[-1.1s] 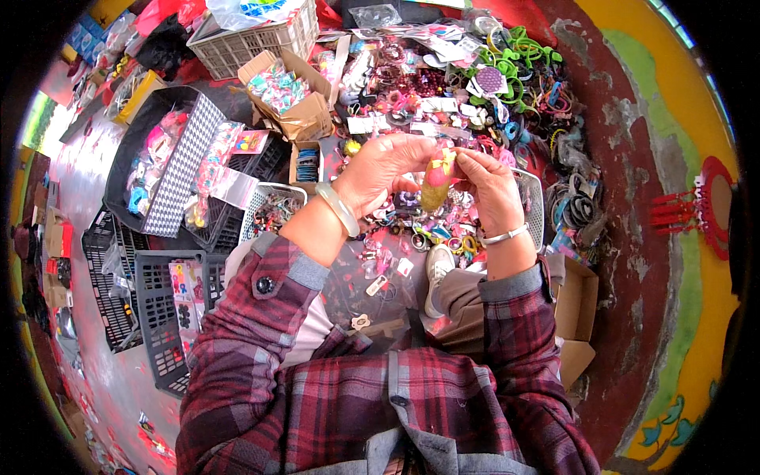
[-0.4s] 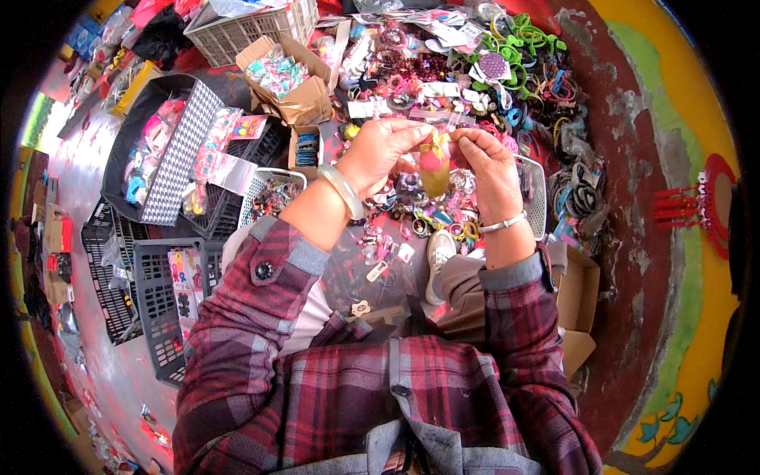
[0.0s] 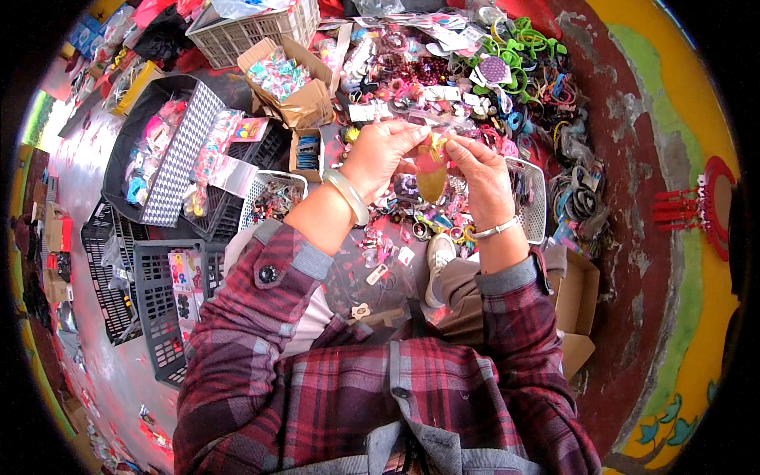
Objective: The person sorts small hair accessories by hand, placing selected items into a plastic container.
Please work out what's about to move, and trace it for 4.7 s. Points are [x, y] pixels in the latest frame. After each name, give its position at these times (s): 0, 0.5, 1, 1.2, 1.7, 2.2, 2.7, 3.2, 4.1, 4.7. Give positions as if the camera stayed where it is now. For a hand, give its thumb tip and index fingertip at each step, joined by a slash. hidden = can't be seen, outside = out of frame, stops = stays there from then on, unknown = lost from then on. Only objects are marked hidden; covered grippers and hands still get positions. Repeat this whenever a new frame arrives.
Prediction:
pink and gold hair accessory in clear wrapper: [431, 167] [437, 162] [421, 153] [420, 154] [426, 156] [437, 177] [438, 185] [428, 174] [412, 158] [413, 156]
left hand: [421, 128]/[429, 133] [438, 142]/[444, 138] [401, 113]/[413, 121] [397, 114]/[409, 115] [407, 115]/[426, 126] [428, 136]/[442, 142] [426, 142]/[441, 143] [428, 167]/[437, 171] [395, 123]/[407, 125] [396, 121]/[410, 126]
right hand: [451, 144]/[444, 138] [456, 144]/[447, 136] [436, 160]/[429, 156] [438, 159]/[431, 157] [447, 154]/[441, 135] [479, 135]/[461, 140] [462, 147]/[465, 135] [439, 166]/[442, 161] [529, 141]/[523, 136] [482, 153]/[479, 137]

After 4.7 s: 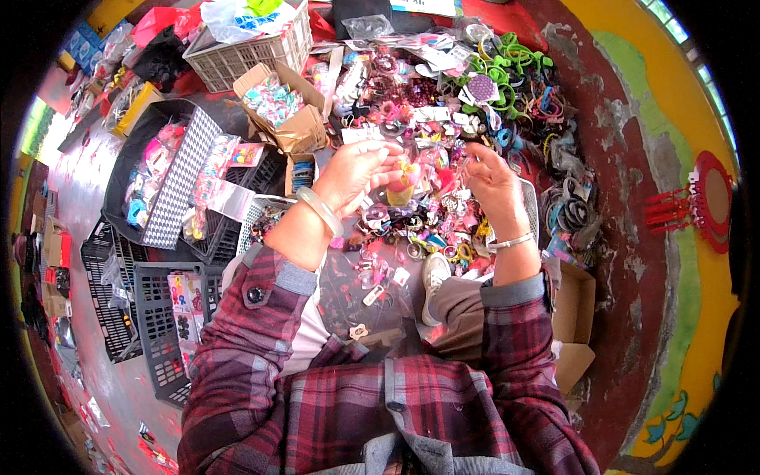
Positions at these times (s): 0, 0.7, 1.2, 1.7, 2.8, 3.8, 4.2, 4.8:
pink and gold hair accessory in clear wrapper: [403, 180] [408, 187] [416, 192] [427, 199] [432, 200] [432, 203] [443, 202] [439, 192]
left hand: [385, 147]/[399, 151] [393, 153]/[407, 156] [405, 160]/[415, 160] [405, 156]/[418, 155] [415, 164]/[421, 154] [426, 192]/[427, 186] [421, 186]/[421, 185] [421, 190]/[421, 187]
right hand: [469, 174]/[465, 158] [442, 172]/[440, 158] [449, 169]/[441, 164] [455, 169]/[451, 159] [458, 164]/[461, 152] [444, 184]/[447, 167] [471, 176]/[474, 161] [457, 180]/[460, 167]

